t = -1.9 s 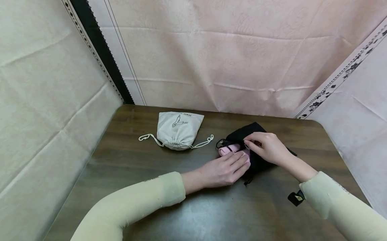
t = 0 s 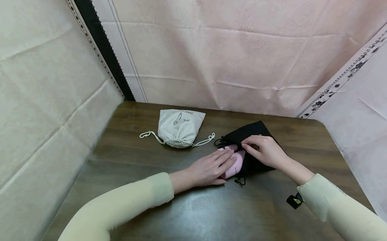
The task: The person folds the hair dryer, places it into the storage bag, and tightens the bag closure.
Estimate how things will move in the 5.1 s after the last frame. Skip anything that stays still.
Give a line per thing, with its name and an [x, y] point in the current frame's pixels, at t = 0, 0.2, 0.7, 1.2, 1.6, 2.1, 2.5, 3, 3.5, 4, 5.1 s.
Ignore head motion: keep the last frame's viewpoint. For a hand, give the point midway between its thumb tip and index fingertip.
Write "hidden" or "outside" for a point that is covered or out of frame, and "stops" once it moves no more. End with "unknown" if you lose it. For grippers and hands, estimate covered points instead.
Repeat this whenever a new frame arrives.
pink folded hair dryer: [233, 159] [233, 160] [234, 159] [239, 158] [240, 157] [239, 154] [239, 154] [239, 156] [236, 156] [232, 157] [230, 159]
left hand: [230, 171] [227, 172] [229, 167] [237, 168] [239, 169] [239, 162] [239, 160] [238, 160] [229, 156] [222, 143] [218, 140]
right hand: [242, 146] [242, 146] [242, 146] [244, 142] [244, 143] [242, 144] [242, 143] [243, 144] [243, 145] [242, 153] [242, 172]

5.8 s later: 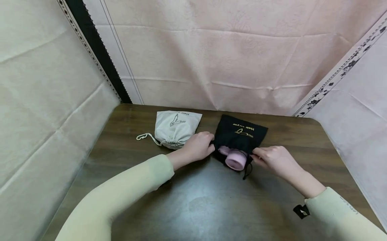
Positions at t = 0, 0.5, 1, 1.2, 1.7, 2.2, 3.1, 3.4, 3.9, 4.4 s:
pink folded hair dryer: [235, 157] [238, 156] [240, 159] [240, 159] [240, 159] [239, 157] [245, 134] [244, 135] [239, 146] hidden
black drawstring bag: [239, 139] [233, 137] [233, 139] [233, 138] [233, 138] [234, 137] [239, 130] [238, 131] [233, 137] [233, 137]
left hand: [211, 144] [211, 150] [210, 156] [210, 156] [209, 156] [209, 153] [209, 127] [204, 127] [190, 141] [179, 145]
right hand: [253, 156] [258, 149] [257, 161] [257, 166] [257, 164] [259, 160] [279, 129] [284, 131] [292, 146] [296, 146]

